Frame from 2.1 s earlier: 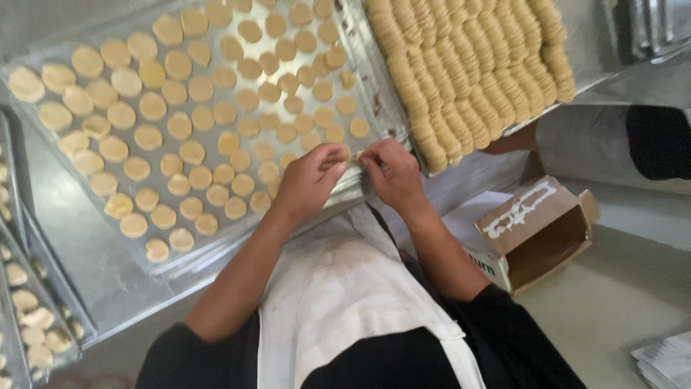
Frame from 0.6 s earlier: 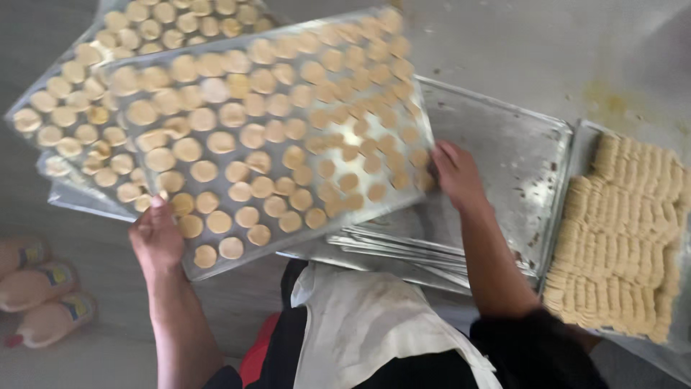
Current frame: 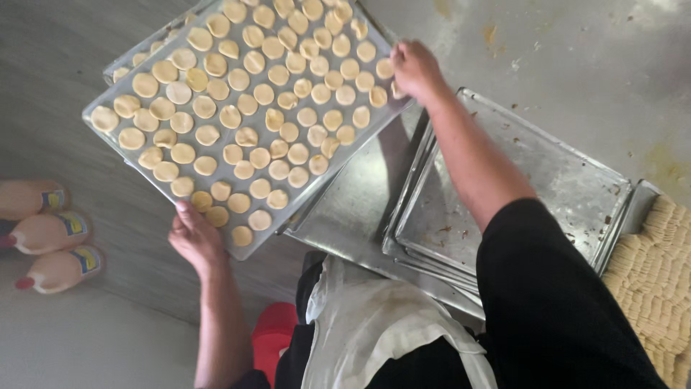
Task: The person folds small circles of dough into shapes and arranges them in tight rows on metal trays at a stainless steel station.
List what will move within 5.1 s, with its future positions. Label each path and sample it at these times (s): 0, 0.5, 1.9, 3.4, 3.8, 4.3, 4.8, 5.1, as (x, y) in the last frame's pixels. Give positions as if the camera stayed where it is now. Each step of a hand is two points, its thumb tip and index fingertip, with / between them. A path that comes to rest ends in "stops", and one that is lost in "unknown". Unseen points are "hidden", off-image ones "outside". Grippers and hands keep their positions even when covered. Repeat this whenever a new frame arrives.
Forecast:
metal tray of spaced dough circles: (246, 113) (244, 84) (235, 60) hidden hidden hidden hidden hidden
metal tray packed with rows of stacked dough: (653, 279) (653, 279) (653, 279) (629, 324) (641, 336) (657, 365) (661, 334) (682, 328)
metal tray with a single row of dough: hidden hidden hidden (659, 371) (668, 388) outside outside outside
left hand: (177, 200)/(202, 211) (201, 189)/(226, 200) (203, 214)/(213, 214) (488, 332)/(486, 324) (492, 331)/(494, 329) (519, 333)/(531, 329) (535, 305)/(541, 303) (555, 303)/(560, 302)
right hand: (394, 50)/(396, 59) outside/(366, 4) outside (570, 381)/(569, 382) (569, 388)/(571, 386) outside outside outside

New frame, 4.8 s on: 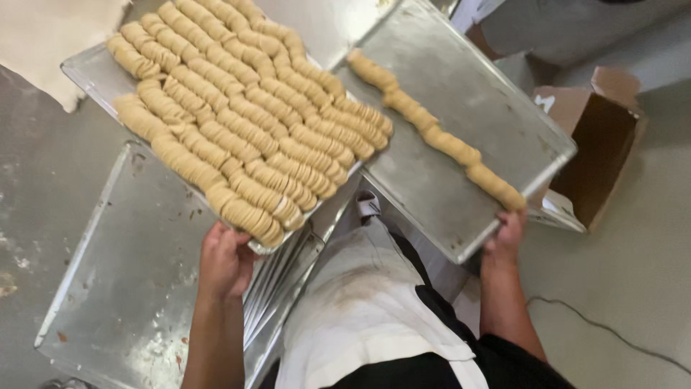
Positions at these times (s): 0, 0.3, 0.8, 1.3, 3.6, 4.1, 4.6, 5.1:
metal tray packed with rows of stacked dough: (238, 113) (216, 100) (260, 91) (222, 144) (222, 144) (222, 144) (222, 144) (322, 84)
metal tray with a single row of dough: (453, 130) (476, 173) (522, 250) (428, 211) (192, 294) stops
dough circle: hidden hidden hidden hidden hidden (58, 336) (42, 358) (42, 358)
left hand: (241, 228)/(245, 216) (240, 204)/(245, 191) (293, 181)/(301, 184) (202, 254)/(201, 246) outside outside (106, 313)/(99, 305) (200, 80)/(197, 83)
right hand: (503, 210)/(511, 184) (517, 267)/(529, 243) (521, 362)/(539, 343) (507, 318)/(516, 281) unknown

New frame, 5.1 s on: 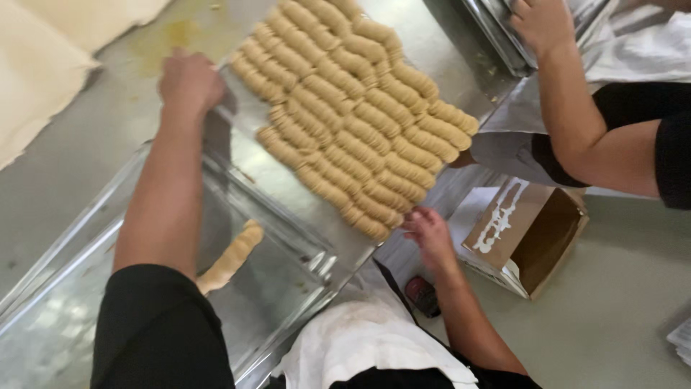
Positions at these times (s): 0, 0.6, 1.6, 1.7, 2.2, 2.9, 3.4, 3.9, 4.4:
metal tray packed with rows of stacked dough: (345, 119) (333, 130) (337, 135) (346, 151) (334, 138) (296, 177) stops
small stack of dough circles: hidden hidden hidden hidden hidden hidden outside (124, 386) (134, 364)
left hand: (214, 71)/(206, 71) (198, 92)/(189, 111) (401, 213)/(399, 219) (427, 213)/(425, 209) (445, 192)/(456, 193) (310, 347)/(305, 333) outside outside/(131, 365) (143, 364)/(135, 349)
right hand: (420, 216)/(416, 210) (418, 215)/(409, 209) (424, 87)/(399, 85) (421, 86)/(396, 88) (441, 140)/(423, 137) (297, 278)/(281, 267) outside (139, 387)/(120, 379) (155, 341)/(145, 342)

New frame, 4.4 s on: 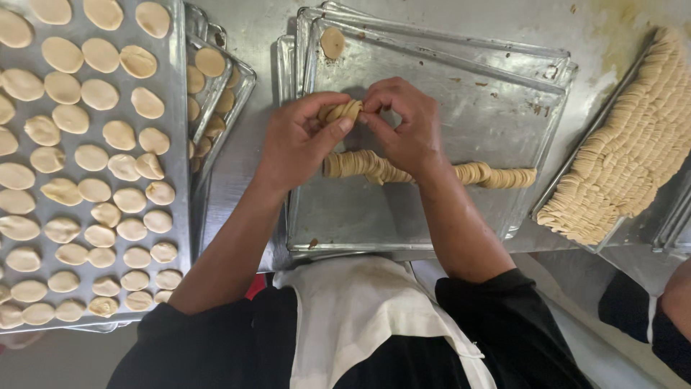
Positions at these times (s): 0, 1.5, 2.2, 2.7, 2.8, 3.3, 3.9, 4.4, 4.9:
small stack of dough circles: (343, 112) (351, 91) (374, 83) (379, 97) (378, 92) (382, 86) (394, 100) (391, 99) (400, 101)
left hand: (348, 123)/(349, 100) (347, 89)/(354, 70) (363, 77)/(378, 68) (377, 83)/(377, 88) (374, 76)/(375, 81) (376, 75)/(379, 80) (387, 95)/(392, 91) (384, 82)/(385, 94) (396, 92)/(396, 95)
right hand: (363, 115)/(371, 107) (368, 89)/(369, 71) (387, 92)/(392, 72) (390, 89)/(391, 81) (391, 88)/(393, 83) (389, 89)/(397, 72) (401, 94)/(406, 83) (404, 96)/(412, 92) (405, 100)/(413, 88)

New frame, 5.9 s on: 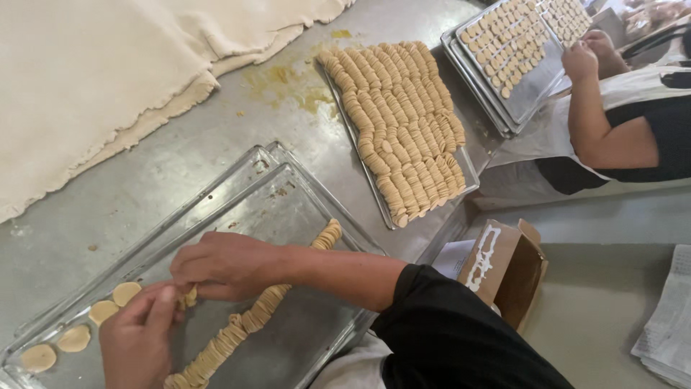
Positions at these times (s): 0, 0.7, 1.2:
small stack of dough circles: (187, 295) (221, 254) (186, 265)
left hand: (169, 291)/(180, 286) (128, 289)/(126, 289) (172, 284)/(166, 272)
right hand: (202, 291)/(186, 287) (223, 257)/(218, 237) (194, 263)/(192, 248)

